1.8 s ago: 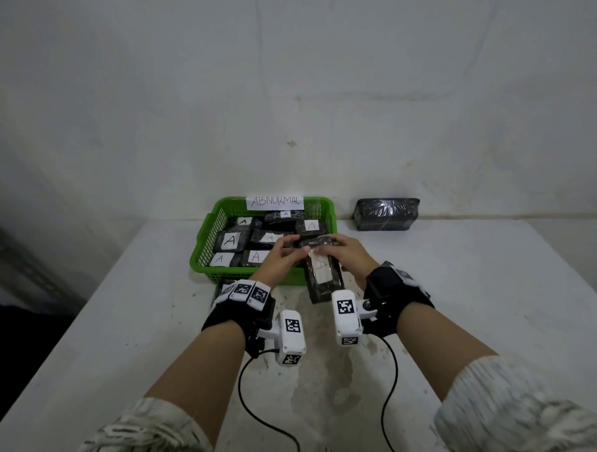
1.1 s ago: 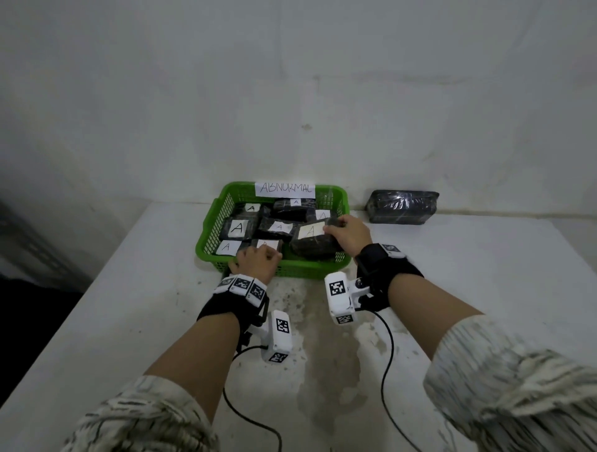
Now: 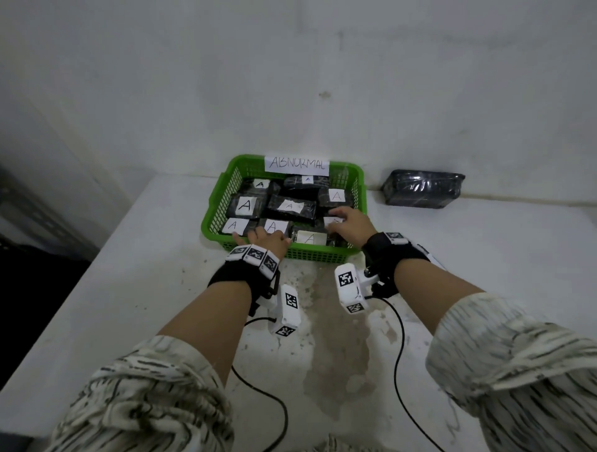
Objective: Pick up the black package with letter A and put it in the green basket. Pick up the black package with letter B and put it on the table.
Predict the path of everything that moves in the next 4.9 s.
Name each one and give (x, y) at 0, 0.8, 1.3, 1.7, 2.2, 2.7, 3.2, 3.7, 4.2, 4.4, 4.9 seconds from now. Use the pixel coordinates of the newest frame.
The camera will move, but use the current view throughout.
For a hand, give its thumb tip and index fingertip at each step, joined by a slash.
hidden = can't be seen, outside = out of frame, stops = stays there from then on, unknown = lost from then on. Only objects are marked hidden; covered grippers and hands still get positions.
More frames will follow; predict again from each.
narrow black package labeled B: hidden (409, 257) (371, 216) (374, 231) (367, 221) (361, 210) (347, 214) (353, 232) (353, 222) (352, 223) (346, 219)
left hand: (285, 239)/(278, 242) (362, 261)/(353, 236) (356, 200)/(341, 193) (358, 201)/(356, 196) (363, 213)/(341, 192) (358, 228)/(339, 198) (355, 203)/(352, 204) (343, 209)/(352, 218) (349, 200)/(328, 193) (352, 216)/(338, 197) (339, 229)/(327, 195)
right hand: (326, 225)/(330, 216) (400, 258)/(429, 231) (358, 217)/(378, 193) (387, 196)/(384, 195) (375, 198)/(378, 192) (363, 209)/(361, 196) (359, 219)/(355, 202) (354, 199)/(359, 193) (356, 206)/(366, 195) (357, 209)/(362, 203) (365, 210)/(363, 195)

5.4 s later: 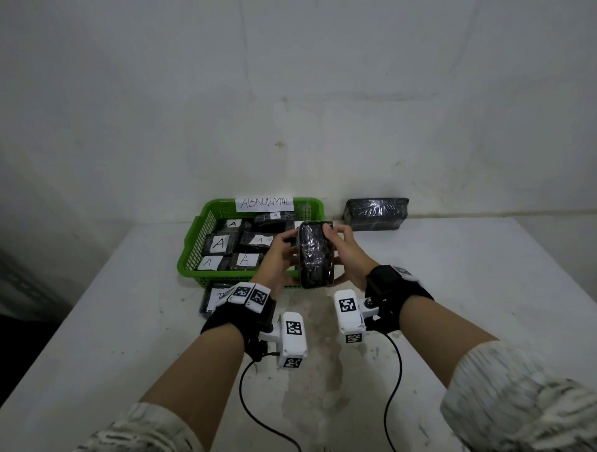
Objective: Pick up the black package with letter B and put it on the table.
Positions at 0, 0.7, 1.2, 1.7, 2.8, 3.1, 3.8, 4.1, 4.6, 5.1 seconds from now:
left hand: (293, 241)/(302, 231) (308, 241)/(296, 229) (309, 246)/(303, 230) (307, 244)/(306, 228) (311, 238)/(315, 244) (313, 234)/(313, 241) (309, 247)/(303, 238) (307, 252)/(304, 237) (303, 238)/(301, 227) (313, 242)/(306, 230)
right hand: (323, 225)/(328, 236) (309, 246)/(325, 232) (312, 242)/(324, 217) (323, 231)/(322, 225) (320, 224)/(310, 239) (319, 229)/(306, 245) (315, 242)/(306, 244) (309, 263)/(303, 252) (310, 231)/(314, 224) (313, 229)/(313, 224)

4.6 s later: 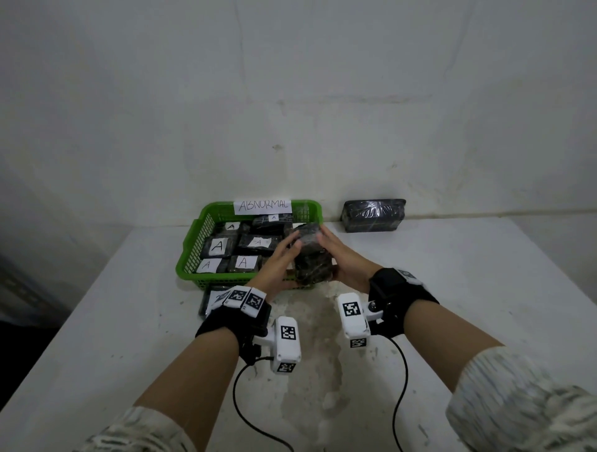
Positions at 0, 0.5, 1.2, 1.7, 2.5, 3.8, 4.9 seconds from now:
narrow black package labeled B: (311, 254) (310, 247) (308, 251) (307, 254) (309, 251) (301, 272) (258, 316)
left hand: (301, 239)/(299, 229) (310, 243)/(304, 232) (287, 229)/(306, 255) (288, 237)/(290, 266) (303, 234)/(303, 245) (284, 271)/(265, 247) (250, 324)/(241, 317)
right hand: (307, 233)/(312, 225) (311, 230)/(310, 225) (307, 237)/(302, 229) (315, 225)/(315, 238) (312, 226)/(305, 227) (306, 265)/(302, 251) (264, 316)/(269, 314)

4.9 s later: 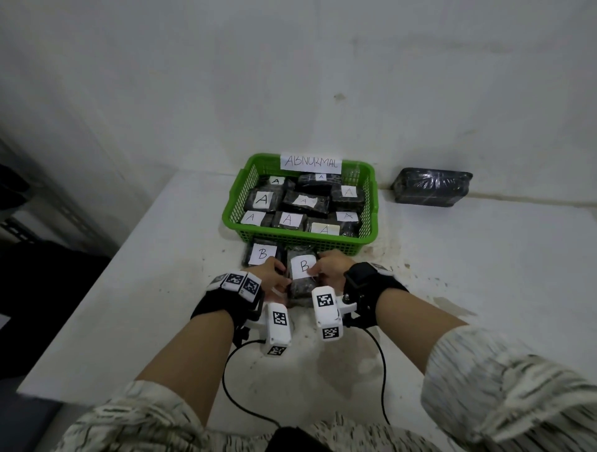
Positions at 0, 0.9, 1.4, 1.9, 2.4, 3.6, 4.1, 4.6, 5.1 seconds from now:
narrow black package labeled B: (302, 274) (303, 260) (303, 260) (303, 260) (303, 260) (303, 260) (303, 260) hidden hidden
large black package labeled B: (431, 186) (431, 186) (431, 186) (432, 195) (400, 204) (368, 220) (370, 229) (371, 240) (368, 253)
left hand: (292, 281)/(283, 273) (379, 219)/(366, 211) (374, 225)/(362, 214) (382, 222)/(361, 205) (389, 206)/(368, 197) (356, 245)/(338, 216) (360, 243)/(340, 220) (362, 231)/(342, 218) (362, 222)/(340, 210)
right hand: (307, 275)/(310, 274) (408, 242)/(418, 228) (426, 172)/(449, 160) (439, 183)/(441, 179) (421, 208)/(415, 189) (370, 250)/(373, 229) (370, 247)/(373, 234) (377, 241)/(375, 232) (373, 239)/(369, 230)

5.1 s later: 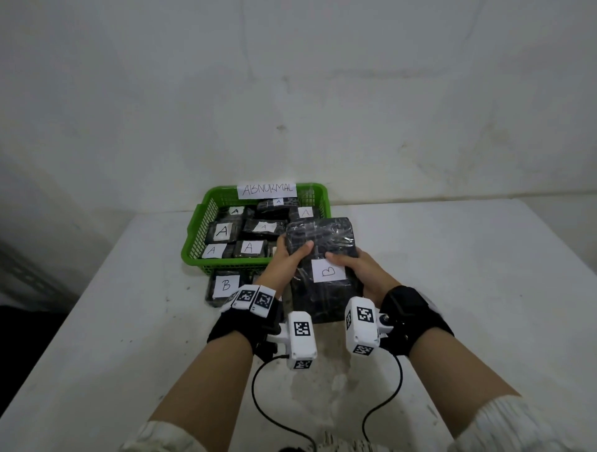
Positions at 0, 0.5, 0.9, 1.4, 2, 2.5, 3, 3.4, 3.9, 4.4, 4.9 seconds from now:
large black package labeled B: (325, 269) (322, 276) (321, 266) (316, 252) (324, 253) (324, 247) (323, 239) (322, 230) (324, 225) (321, 221) (317, 224)
left hand: (312, 241)/(294, 232) (309, 236)/(302, 229) (306, 236)/(295, 220) (318, 221)/(309, 217) (312, 222)/(304, 214) (319, 229)/(304, 209) (322, 237)/(293, 209) (317, 239)/(293, 208) (318, 244)/(289, 211) (313, 216)/(314, 213) (318, 230)/(297, 217)
right hand: (325, 256)/(323, 248) (326, 238)/(322, 237) (332, 227)/(338, 226) (330, 225)/(332, 208) (332, 217)/(337, 215) (330, 229)/(344, 210) (331, 229)/(342, 214) (323, 239)/(332, 226) (327, 252)/(339, 221) (323, 243)/(326, 203) (323, 241)/(324, 209)

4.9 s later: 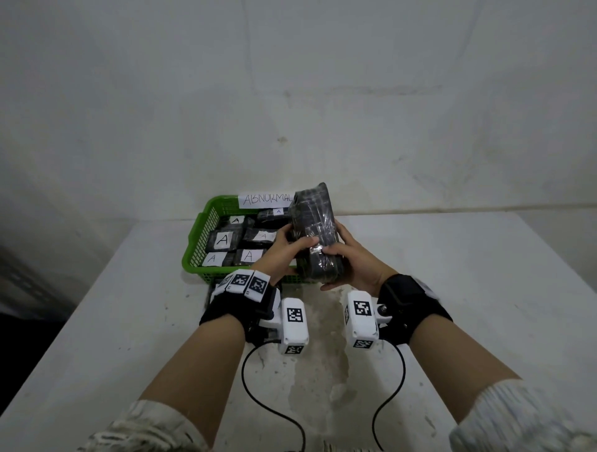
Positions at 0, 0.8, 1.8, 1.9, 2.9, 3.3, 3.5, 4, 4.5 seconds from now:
large black package labeled B: (316, 233) (318, 247) (320, 251) (323, 250) (325, 253) (323, 245) (319, 241) stops
left hand: (317, 239)/(296, 226) (315, 232)/(294, 223) (305, 226)/(293, 231) (302, 230)/(291, 230) (315, 234)/(306, 209) (316, 235)/(304, 210) (311, 233)/(300, 207) (307, 232)/(296, 209) (311, 227)/(312, 206)
right hand: (321, 250)/(323, 219) (320, 248)/(319, 234) (334, 221)/(339, 213) (341, 217)/(348, 210) (321, 227)/(323, 224) (318, 239)/(324, 221) (315, 241)/(319, 219) (311, 251)/(321, 218) (315, 239)/(322, 216)

